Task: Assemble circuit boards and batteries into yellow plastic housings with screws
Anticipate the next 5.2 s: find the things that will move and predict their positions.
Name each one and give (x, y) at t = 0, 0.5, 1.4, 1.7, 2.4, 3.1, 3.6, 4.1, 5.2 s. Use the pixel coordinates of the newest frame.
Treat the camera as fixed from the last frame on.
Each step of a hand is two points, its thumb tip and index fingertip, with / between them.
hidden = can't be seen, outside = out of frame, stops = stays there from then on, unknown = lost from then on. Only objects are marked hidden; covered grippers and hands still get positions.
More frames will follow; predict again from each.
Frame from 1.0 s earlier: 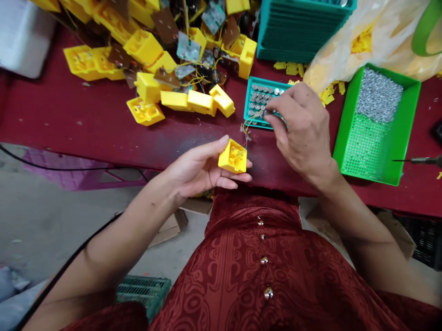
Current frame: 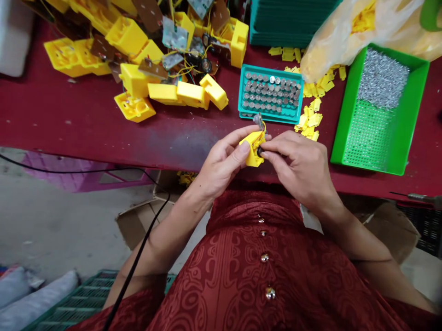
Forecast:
yellow plastic housing: (253, 148) (242, 151) (245, 148) (246, 149) (252, 158) (232, 157) (219, 149) (233, 150) (253, 155)
circuit board with wired buzzer: (259, 121) (259, 130) (255, 123) (256, 123) (270, 130) (249, 133) (209, 165) (225, 176) (247, 177)
left hand: (258, 138)/(262, 129) (265, 151)/(252, 135) (254, 147)/(254, 132) (253, 147)/(253, 134) (279, 163)/(261, 142) (251, 162)/(242, 143) (222, 156)/(227, 132) (240, 156)/(241, 133) (265, 159)/(263, 139)
right hand: (262, 152)/(253, 151) (287, 142)/(278, 131) (258, 152)/(251, 151) (256, 153)/(249, 155) (273, 130)/(264, 130) (241, 126)/(248, 121) (229, 164)/(219, 163) (240, 178)/(233, 184) (258, 178)/(253, 182)

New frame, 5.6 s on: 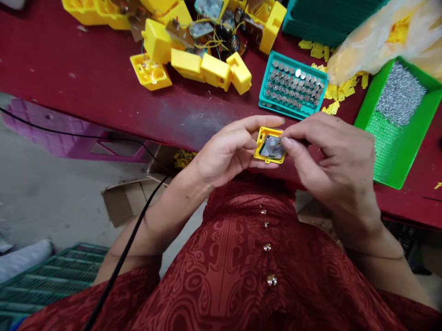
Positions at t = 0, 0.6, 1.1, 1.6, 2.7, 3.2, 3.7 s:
yellow plastic housing: (270, 146) (269, 141) (269, 141) (266, 143) (264, 143) (299, 146) (324, 155)
circuit board with wired buzzer: (272, 147) (271, 143) (272, 143) (267, 145) (264, 144) (299, 146) (323, 156)
left hand: (266, 148)/(283, 125) (281, 157)/(280, 123) (273, 160)/(280, 123) (280, 146)/(276, 124) (274, 142)/(272, 121) (310, 149)/(308, 127) (340, 157)/(330, 142)
right hand: (284, 141)/(275, 149) (280, 135)/(275, 139) (282, 136)/(275, 141) (276, 136)/(272, 141) (277, 146)/(270, 145) unknown

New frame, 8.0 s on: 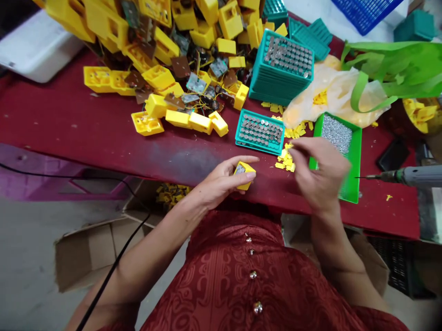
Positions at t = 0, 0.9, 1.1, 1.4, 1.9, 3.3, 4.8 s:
yellow plastic housing: (244, 176) (237, 159) (236, 160) (239, 160) (242, 161) (231, 161) (249, 164)
left hand: (262, 175)/(258, 162) (240, 153)/(243, 147) (239, 153)/(241, 148) (240, 150)/(245, 150) (240, 151)/(245, 150) (238, 155)/(237, 149) (255, 170)/(254, 153)
right hand: (290, 153)/(284, 149) (242, 156)/(238, 159) (242, 155)/(239, 157) (241, 148)/(244, 150) (246, 151)/(245, 153) (270, 143)/(267, 143) (245, 163)/(260, 160)

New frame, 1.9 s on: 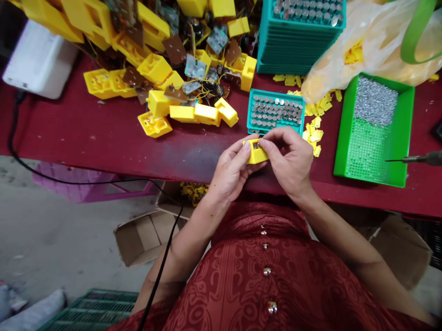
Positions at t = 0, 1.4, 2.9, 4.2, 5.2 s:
yellow plastic housing: (257, 151) (245, 152) (265, 153) (271, 153) (275, 155)
small yellow battery cover: hidden hidden hidden (300, 145) (278, 153)
left hand: (255, 140)/(259, 138) (253, 145)/(250, 137) (274, 160)/(270, 139) (281, 153)/(273, 140) (285, 161)/(283, 140)
right hand: (260, 139)/(260, 142) (288, 125)/(284, 126) (261, 153)/(278, 147) (300, 143)/(298, 140) (285, 151)/(283, 153)

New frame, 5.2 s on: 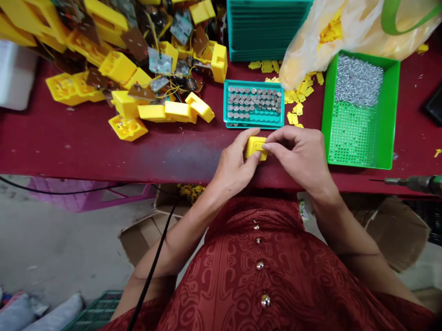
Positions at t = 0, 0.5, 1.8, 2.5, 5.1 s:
yellow plastic housing: (256, 148) (255, 149) (284, 156) (293, 155) (299, 172)
gray electric screwdriver: (427, 185) (427, 185) outside outside hidden
small yellow battery cover: (258, 146) (257, 144) (284, 152) (294, 150) (301, 169)
left hand: (266, 154)/(264, 132) (261, 139)/(260, 135) (302, 164)/(285, 144) (310, 163)/(293, 144) (305, 177)/(311, 163)
right hand: (265, 143)/(263, 145) (262, 138)/(265, 135) outside outside unknown

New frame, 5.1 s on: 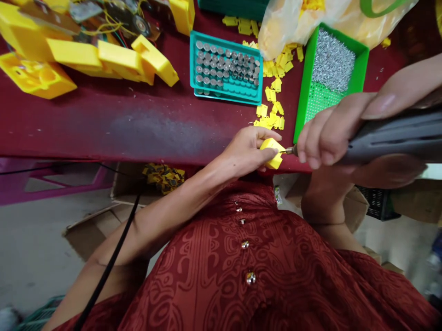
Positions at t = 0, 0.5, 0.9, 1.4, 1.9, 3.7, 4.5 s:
yellow plastic housing: (272, 153) (172, 191) hidden hidden hidden hidden hidden
yellow plastic housing: (156, 61) (156, 61) (156, 61) (155, 63) (141, 94) stops
left hand: (278, 157)/(284, 144) (173, 196)/(188, 194) (125, 110)/(127, 102) (112, 60)/(91, 42) outside (87, 73)/(93, 52) unknown

